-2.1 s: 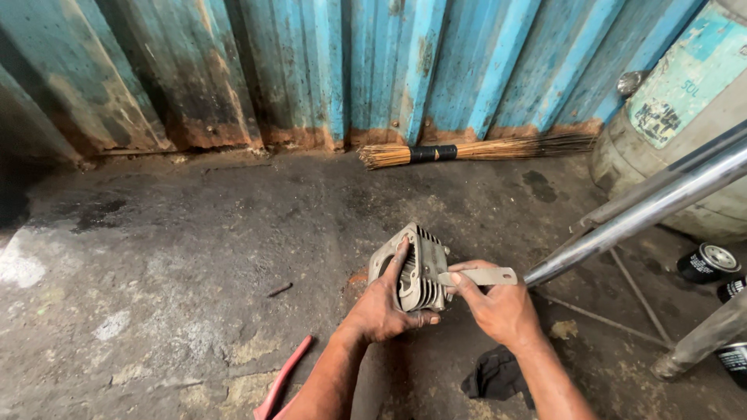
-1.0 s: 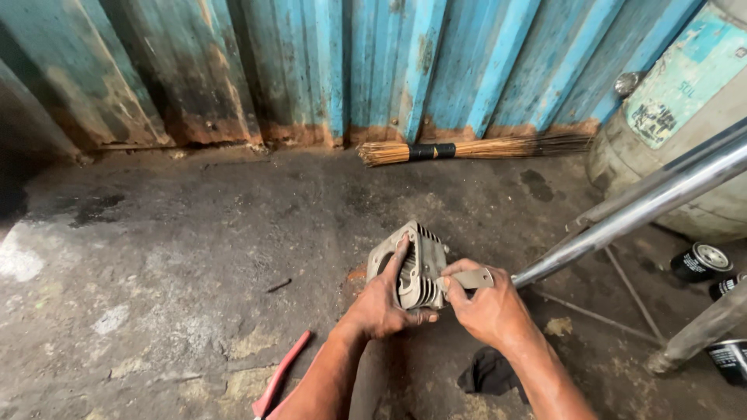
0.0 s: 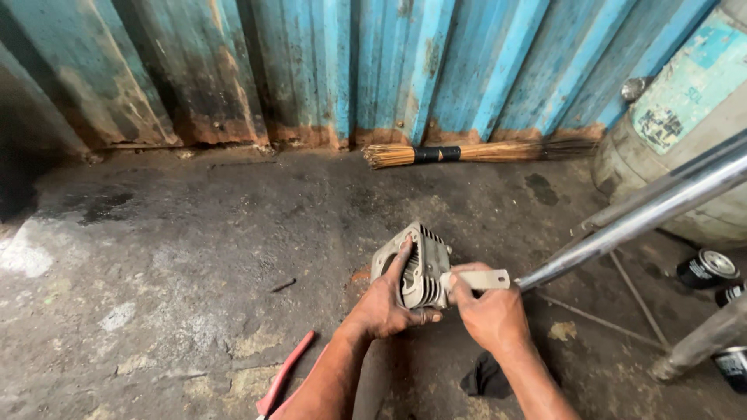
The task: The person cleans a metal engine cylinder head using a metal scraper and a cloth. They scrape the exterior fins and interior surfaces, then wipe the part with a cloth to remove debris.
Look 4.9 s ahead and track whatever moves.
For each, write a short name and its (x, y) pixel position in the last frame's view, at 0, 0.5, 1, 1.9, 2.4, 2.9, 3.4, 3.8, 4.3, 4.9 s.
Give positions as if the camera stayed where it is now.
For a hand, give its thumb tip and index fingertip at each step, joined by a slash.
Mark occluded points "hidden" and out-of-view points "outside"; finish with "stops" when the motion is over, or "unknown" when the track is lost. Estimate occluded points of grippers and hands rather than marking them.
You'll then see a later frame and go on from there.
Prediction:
finned metal engine cylinder head: (417, 268) (418, 278) (412, 279) (418, 297) (388, 276) (400, 279) (399, 279) (402, 280) (402, 277) (411, 290)
flat metal scraper: (476, 280) (500, 283) (490, 281) (493, 267) (482, 272) (484, 267) (479, 266) (477, 260) (478, 253) (486, 271)
left hand: (434, 321)/(404, 238) (426, 333)/(412, 246) (400, 337)/(388, 276) (430, 342)/(413, 297) (406, 329)/(395, 302) (422, 338)/(411, 302) (430, 334)/(410, 304) (427, 327)/(411, 305) (428, 320)/(415, 304) (400, 275)/(371, 241)
right hand: (451, 280)/(451, 278) (477, 274)/(472, 268) (468, 277)/(461, 269) (483, 265)/(468, 265) (465, 277)/(463, 270) (464, 282)/(468, 278) (462, 281)/(465, 279) (462, 278)/(467, 276) (463, 273)/(467, 270) (465, 283)/(465, 282)

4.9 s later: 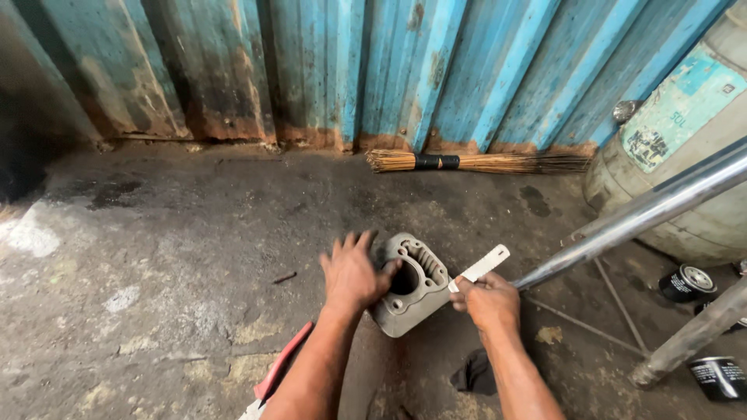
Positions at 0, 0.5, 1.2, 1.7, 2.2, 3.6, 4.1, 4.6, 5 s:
flat metal scraper: (480, 268) (472, 264) (471, 255) (461, 280) (452, 271) (490, 294) (446, 285) (502, 283) (493, 273)
left hand: (399, 266)/(374, 233) (384, 274)/(367, 241) (385, 276)/(368, 243) (385, 274)/(369, 241) (384, 274)/(366, 243) (335, 240)/(342, 257) (393, 269)/(341, 269) (389, 253)/(340, 228) (386, 284)/(364, 236)
right hand: (459, 278)/(460, 278) (455, 270)/(455, 275) (456, 263)/(458, 268) (443, 282)/(449, 286) (435, 283)/(439, 287) (482, 304)/(480, 297) (434, 297)/(433, 299) (498, 293)/(486, 291) (477, 289)/(474, 285)

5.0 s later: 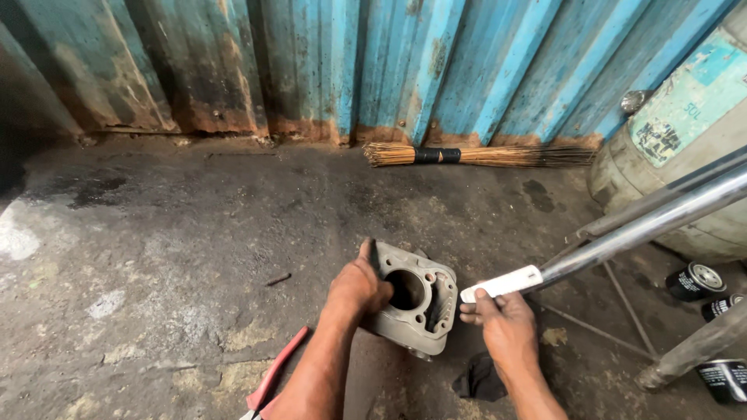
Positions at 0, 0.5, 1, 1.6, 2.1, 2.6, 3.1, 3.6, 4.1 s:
finned metal engine cylinder head: (409, 297) (397, 305) (378, 303) (379, 309) (389, 321) (413, 312) (407, 331) (408, 318) (408, 324)
flat metal scraper: (502, 285) (475, 277) (427, 267) (393, 287) (420, 269) (451, 416) stops
small grey wiping rag: hidden hidden hidden hidden hidden hidden (414, 258) (443, 361) (370, 297)
left hand: (383, 287)/(360, 235) (373, 284)/(374, 238) (369, 286)/(357, 243) (372, 295)/(371, 247) (376, 308)/(397, 260) (396, 296)/(405, 257) (373, 265)/(358, 261) (369, 263)/(369, 271) (350, 265)/(380, 264)
right hand: (480, 292)/(476, 288) (457, 293)/(453, 296) (424, 279)/(433, 288) (415, 295)/(421, 291) (442, 290)/(446, 291) (476, 399)/(501, 364) (434, 269)/(436, 251) (445, 334)/(458, 348) (377, 318)/(372, 308)

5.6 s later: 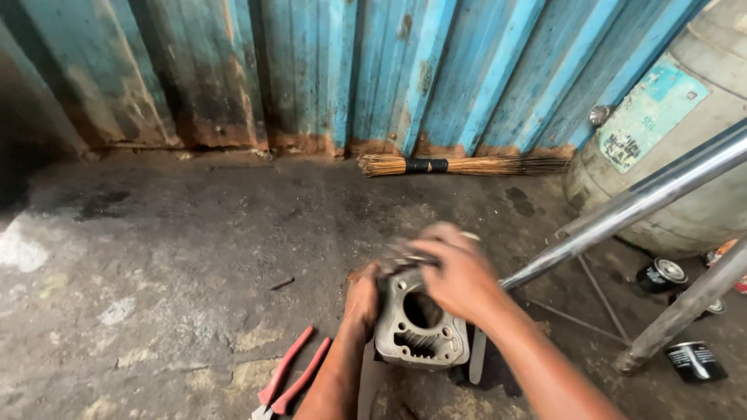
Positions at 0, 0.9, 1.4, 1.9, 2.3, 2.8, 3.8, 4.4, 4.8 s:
finned metal engine cylinder head: (421, 318) (421, 327) (416, 309) (420, 311) (428, 314) (425, 310) (422, 300) (396, 284) (295, 208)
small grey wiping rag: (404, 254) (405, 275) (437, 278) (406, 274) (499, 345) hidden hidden hidden hidden
left hand: (376, 264)/(386, 267) (382, 279)/(389, 284) (392, 276)/(381, 278) (381, 272)/(376, 282) (386, 279)/(381, 283) (387, 280)/(381, 279) (384, 260)/(380, 262) (382, 276)/(362, 287) (279, 213)/(289, 221)
right hand: (428, 278)/(415, 257) (420, 288)/(417, 269) (448, 311)/(453, 280) (413, 294)/(409, 264) (482, 312)/(482, 315) (451, 296)/(457, 293) (474, 385)/(477, 384) (475, 386)/(492, 360) outside/(434, 415)

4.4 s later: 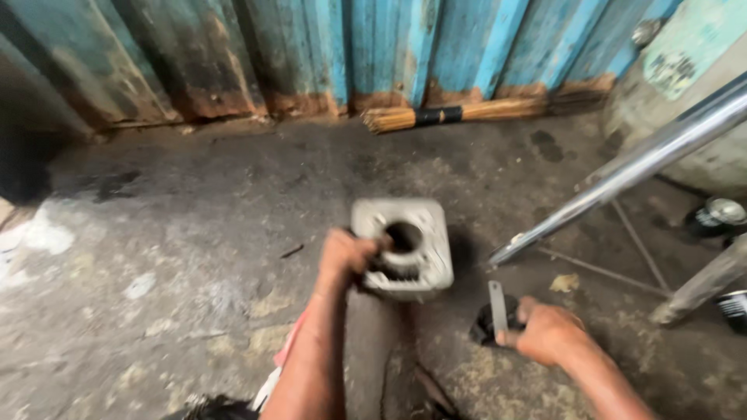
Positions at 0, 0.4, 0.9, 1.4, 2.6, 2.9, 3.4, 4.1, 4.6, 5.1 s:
finned metal engine cylinder head: (403, 246) (287, 174) (407, 246) (430, 287) (434, 290) (433, 291) (412, 257) (439, 279) (434, 278) (437, 285)
flat metal scraper: (498, 312) (498, 312) (489, 318) (497, 251) (494, 271) (459, 277) (471, 297) (488, 327) stops
short brown rod tool: (432, 387) (432, 387) (432, 387) (432, 387) (432, 387) (432, 387) (450, 376) (465, 262) (472, 265) (472, 266)
left hand: (387, 239)/(367, 251) (268, 180)/(283, 188) (393, 246)/(369, 213) (425, 283)/(428, 231) (440, 295)/(439, 233) (436, 295)/(439, 233) (407, 232)/(381, 215) (447, 258)/(421, 224) (443, 253)/(417, 230) (446, 263)/(422, 231)
right hand: (492, 345)/(511, 317) (460, 409)/(446, 376) (481, 323)/(500, 324) (495, 257)/(488, 249) (493, 276)/(495, 273) (469, 287)/(475, 281) (470, 363)/(468, 343) (474, 262)/(473, 250) (470, 264)/(468, 253) (469, 264)/(476, 272)

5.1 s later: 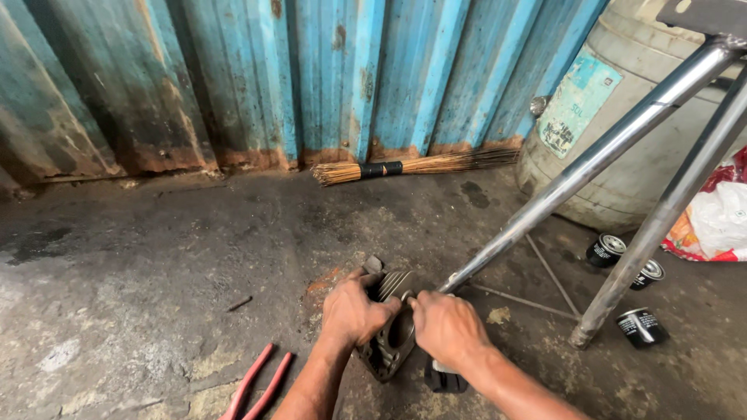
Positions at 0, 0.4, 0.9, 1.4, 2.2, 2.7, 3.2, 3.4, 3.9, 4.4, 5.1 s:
short brown rod tool: (412, 301) (410, 296) (410, 297) (412, 303) (414, 303) (416, 303) (422, 311) (444, 306) (411, 296) stops
right hand: (419, 305)/(426, 311) (416, 303)/(421, 305) (413, 301)/(417, 306) (406, 300)/(409, 303) (412, 306)/(413, 301) (410, 301)/(407, 295) (420, 304)/(411, 302) (437, 311)/(434, 302) (425, 308)/(420, 301) (425, 308)/(422, 302) (415, 309)/(412, 308)

